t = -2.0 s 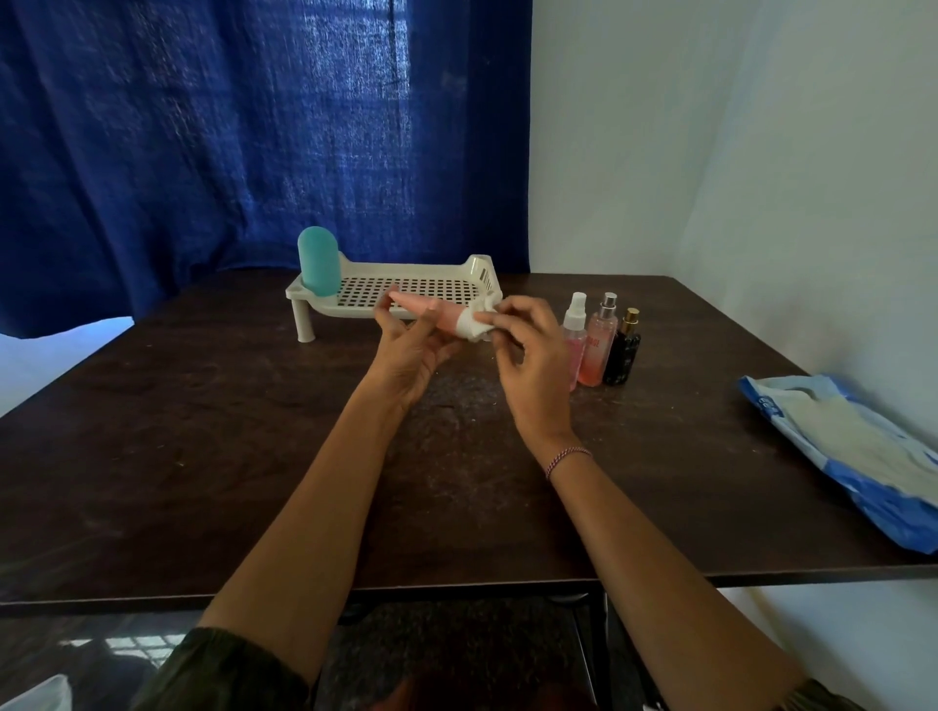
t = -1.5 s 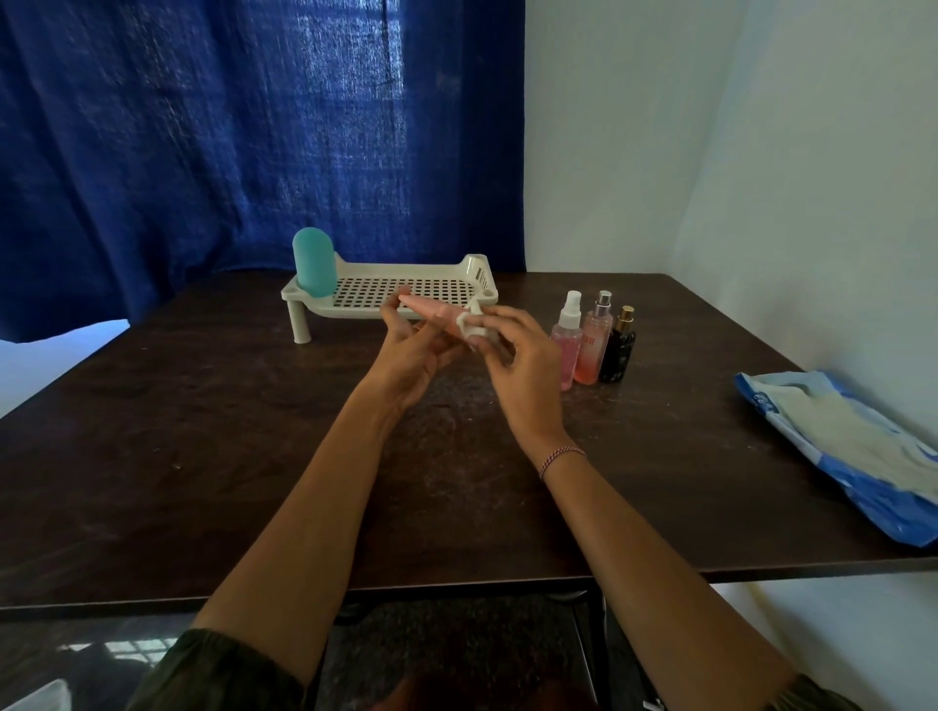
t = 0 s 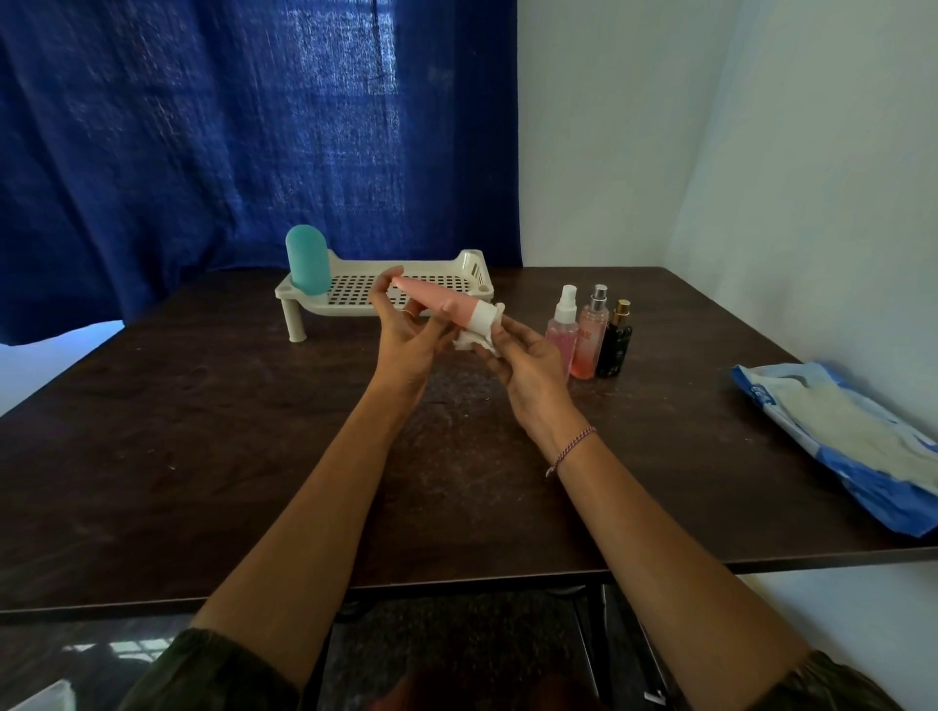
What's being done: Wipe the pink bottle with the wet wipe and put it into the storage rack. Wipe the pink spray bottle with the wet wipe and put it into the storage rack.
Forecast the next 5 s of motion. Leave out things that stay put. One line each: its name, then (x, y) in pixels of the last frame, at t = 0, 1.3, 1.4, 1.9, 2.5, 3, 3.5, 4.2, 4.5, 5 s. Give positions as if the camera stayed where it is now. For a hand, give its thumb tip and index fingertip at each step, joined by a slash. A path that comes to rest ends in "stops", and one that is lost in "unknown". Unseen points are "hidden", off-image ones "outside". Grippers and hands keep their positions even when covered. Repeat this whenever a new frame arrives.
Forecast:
pink squeeze bottle with white cap: (446, 302) (440, 307) (434, 309) (414, 302) (359, 260) (350, 253) (340, 259) stops
white wet wipe: (482, 337) (486, 341) (477, 346) (445, 360) stops
left hand: (452, 309)/(405, 272) (449, 321)/(401, 254) (445, 326)/(390, 256) (432, 321)/(393, 287) (362, 287)/(334, 265) (338, 286)/(325, 261) (335, 287)/(319, 270) (354, 289)/(341, 268) (404, 280)/(393, 263) (526, 307)/(522, 282)
right hand: (495, 326)/(495, 317) (492, 335)/(495, 322) (482, 347)/(485, 332) (456, 344)/(459, 334) (366, 270)/(375, 260) (359, 257)/(368, 247) (354, 270)/(360, 257) (389, 264)/(403, 242) (429, 265)/(437, 241) (556, 310)/(562, 276)

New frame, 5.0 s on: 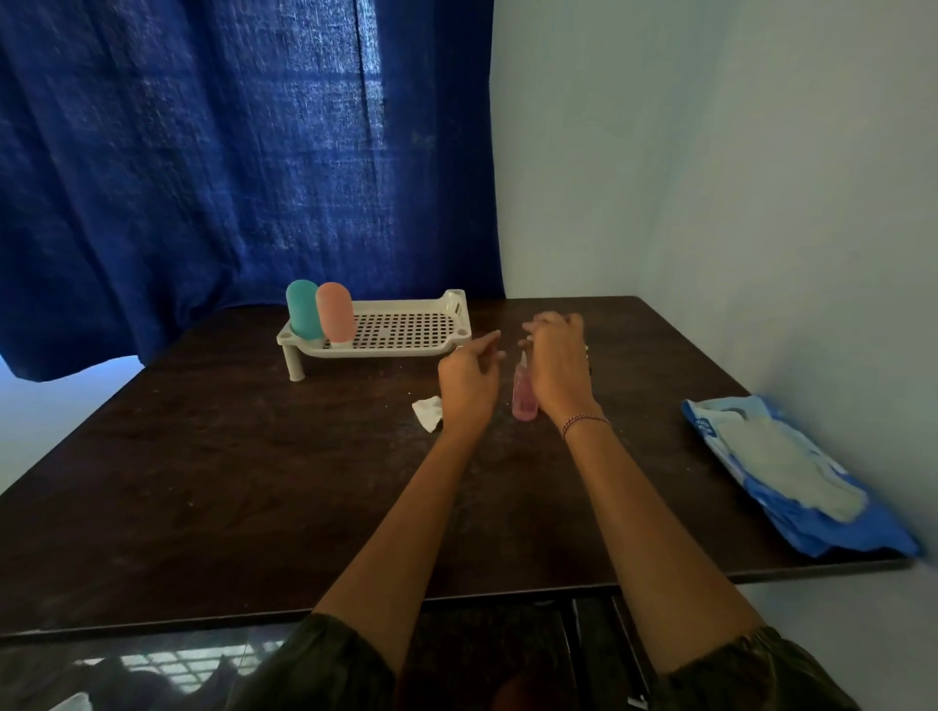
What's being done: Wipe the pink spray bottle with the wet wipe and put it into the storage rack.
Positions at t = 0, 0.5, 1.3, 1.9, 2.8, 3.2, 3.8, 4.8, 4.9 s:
white wet wipe: (428, 412) (428, 412) (428, 412) (437, 401) (416, 373) (418, 361) (434, 353) (424, 356) (427, 356)
pink spray bottle with white nozzle: (525, 387) (501, 381) (429, 366) (427, 367) (424, 366) (426, 371) (421, 370) stops
left hand: (496, 354)/(493, 331) (493, 357)/(492, 339) (425, 349)/(413, 332) (428, 349)/(413, 327) (418, 339)/(412, 324) (420, 338)/(415, 323) (411, 341)/(428, 322) (411, 341)/(407, 328) (411, 340)/(407, 326)
right hand: (522, 356)/(528, 325) (498, 335)/(493, 322) (441, 348)/(443, 328) (440, 405)/(436, 393) (426, 380)/(423, 369) (436, 364)/(431, 352) (448, 362)/(440, 351) stops

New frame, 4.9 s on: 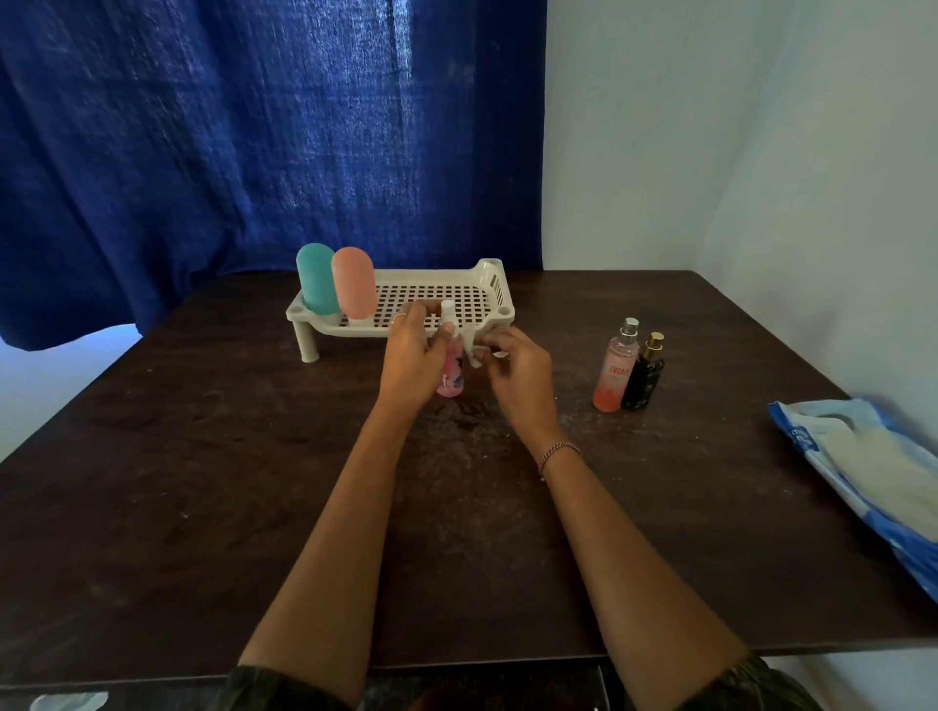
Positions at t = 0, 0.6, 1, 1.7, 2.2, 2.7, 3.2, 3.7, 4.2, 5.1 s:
white wet wipe: (471, 344) (480, 344) (481, 346) (477, 373) (475, 366) (483, 368) (472, 369) (468, 358) (466, 376) (480, 345)
pink spray bottle with white nozzle: (450, 353) (461, 354) (459, 356) (461, 357) (458, 357) (459, 356) (452, 354) (454, 359) (458, 358) (480, 369)
left hand: (445, 321)/(439, 303) (450, 331)/(450, 303) (462, 333)/(448, 305) (464, 332)/(449, 306) (466, 330)/(449, 314) (456, 332)/(444, 318) (453, 330)/(438, 319) (449, 327)/(434, 326) (449, 329)/(430, 323) (460, 344)/(463, 313)
right hand: (481, 350)/(477, 332) (487, 343)/(484, 325) (481, 346)/(487, 330) (472, 368)/(482, 361) (470, 371)/(477, 360) (478, 368)/(481, 354) (470, 374)/(472, 360) (467, 367)/(469, 353) (470, 383)/(474, 368) (491, 351)/(489, 334)

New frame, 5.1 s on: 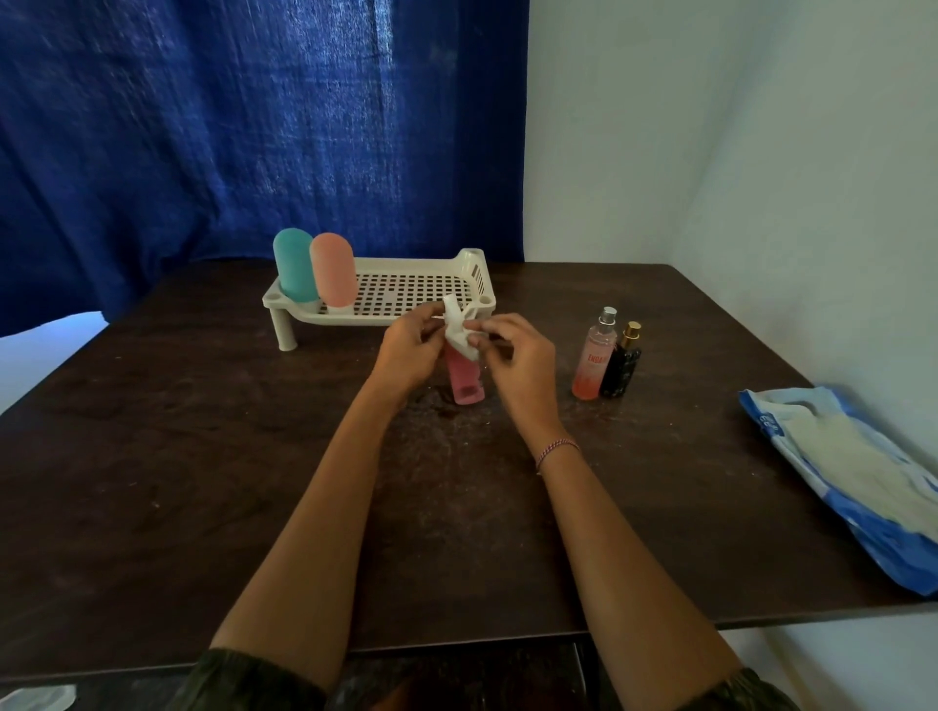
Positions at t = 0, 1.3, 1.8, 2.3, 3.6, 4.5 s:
white wet wipe: (462, 333) (466, 338) (463, 342) (455, 340) (461, 327) (481, 322)
pink spray bottle with white nozzle: (462, 358) (451, 356) (450, 355) (455, 350) (428, 312) (434, 310)
left hand: (442, 332)/(445, 301) (450, 332)/(470, 288) (457, 354)/(466, 287) (443, 354)/(448, 301) (418, 307)/(396, 290) (421, 307)/(428, 299)
right hand: (472, 338)/(471, 322) (476, 343)/(473, 329) (478, 340)/(473, 329) (464, 344)/(468, 325) (463, 334)/(467, 320) (467, 328)/(482, 305)

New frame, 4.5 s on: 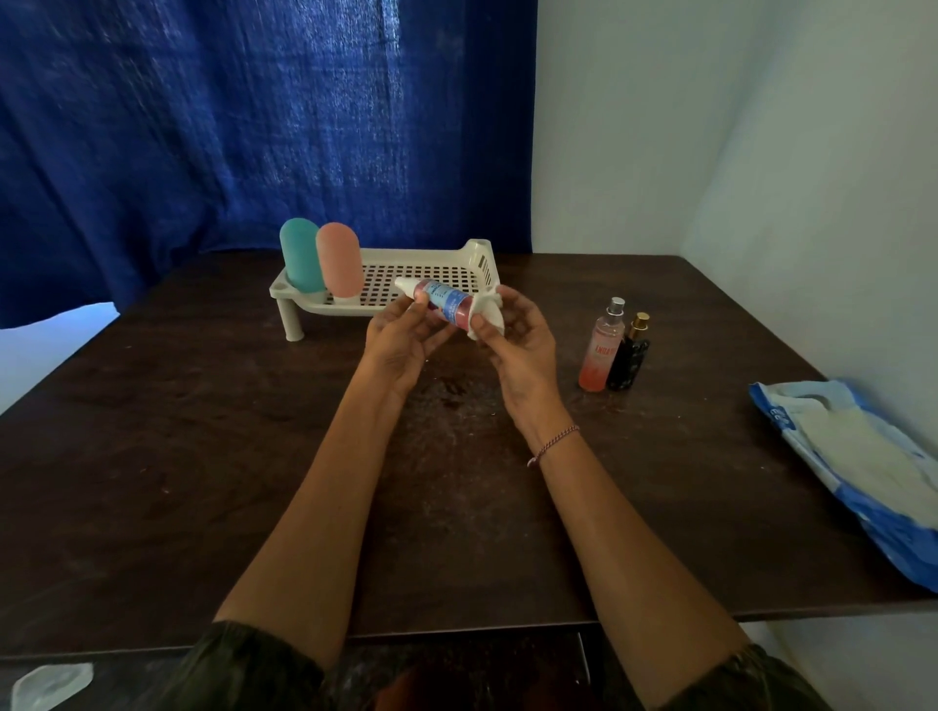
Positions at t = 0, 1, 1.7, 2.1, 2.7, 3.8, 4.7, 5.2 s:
white wet wipe: (487, 312) (455, 315) (487, 302) (458, 311) (451, 317) (476, 313) (458, 381) (458, 381)
pink spray bottle with white nozzle: (440, 301) (435, 299) (475, 312) (428, 291) (431, 291) (458, 309) (423, 292) (421, 273)
left hand: (426, 297)/(434, 289) (428, 293)/(442, 289) (462, 313)/(477, 297) (427, 296)/(436, 285) (426, 300)/(436, 286) (448, 318)/(455, 292) (431, 304)/(404, 271) (427, 288)/(406, 262)
right hand: (473, 318)/(488, 296) (452, 332)/(446, 309) (486, 310)/(482, 285) (447, 334)/(455, 300) (448, 333)/(450, 312) (481, 324)/(481, 305) (472, 327)/(476, 327) (424, 294)/(437, 277)

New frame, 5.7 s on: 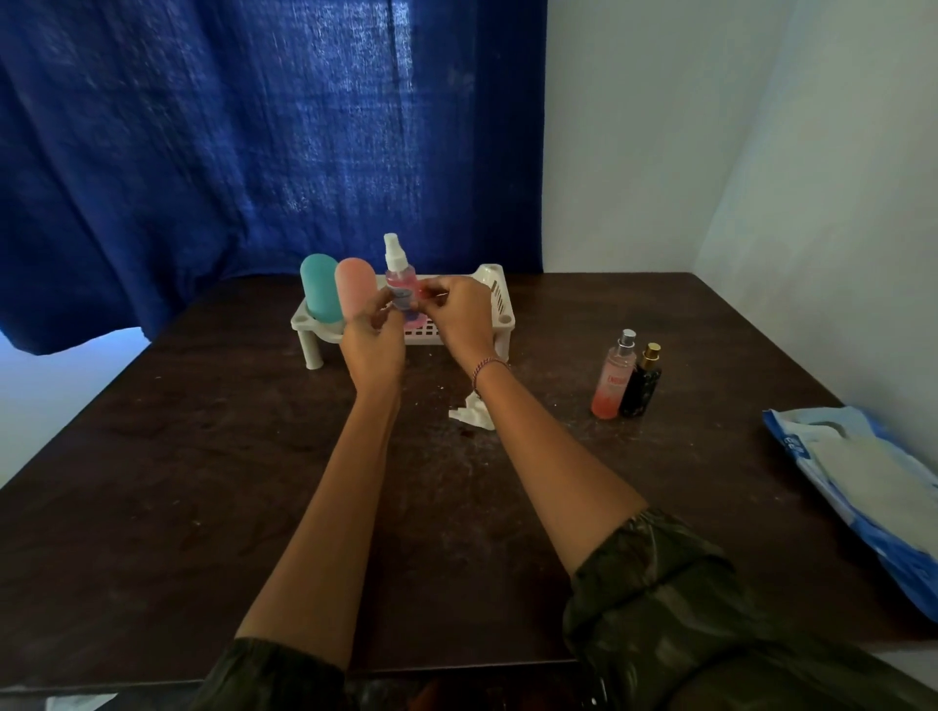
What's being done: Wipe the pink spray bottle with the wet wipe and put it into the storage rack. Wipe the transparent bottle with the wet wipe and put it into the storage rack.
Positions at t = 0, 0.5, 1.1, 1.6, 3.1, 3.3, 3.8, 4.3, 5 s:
white wet wipe: (473, 412) (473, 412) (473, 412) (473, 412) (473, 412) (473, 412) (473, 412) (481, 414) (456, 354)
transparent bottle with orange-pink base and silver cap: (614, 377) (614, 377) (614, 377) (614, 377) (577, 360) (503, 347) (441, 369) (442, 365) (447, 375)
left hand: (393, 309)/(390, 291) (392, 321)/(394, 315) (390, 324)/(389, 309) (400, 312)/(412, 310) (568, 354)/(564, 330) (495, 340)/(492, 315) (435, 360)/(424, 336) (433, 362)/(419, 327) (437, 346)/(439, 335)
right hand: (412, 298)/(418, 287) (403, 310)/(406, 302) (404, 315)/(403, 305) (426, 306)/(428, 291) (580, 316)/(574, 302) (511, 300)/(501, 288) (451, 327)/(454, 301) (478, 423)/(474, 396) (467, 361)/(460, 342)

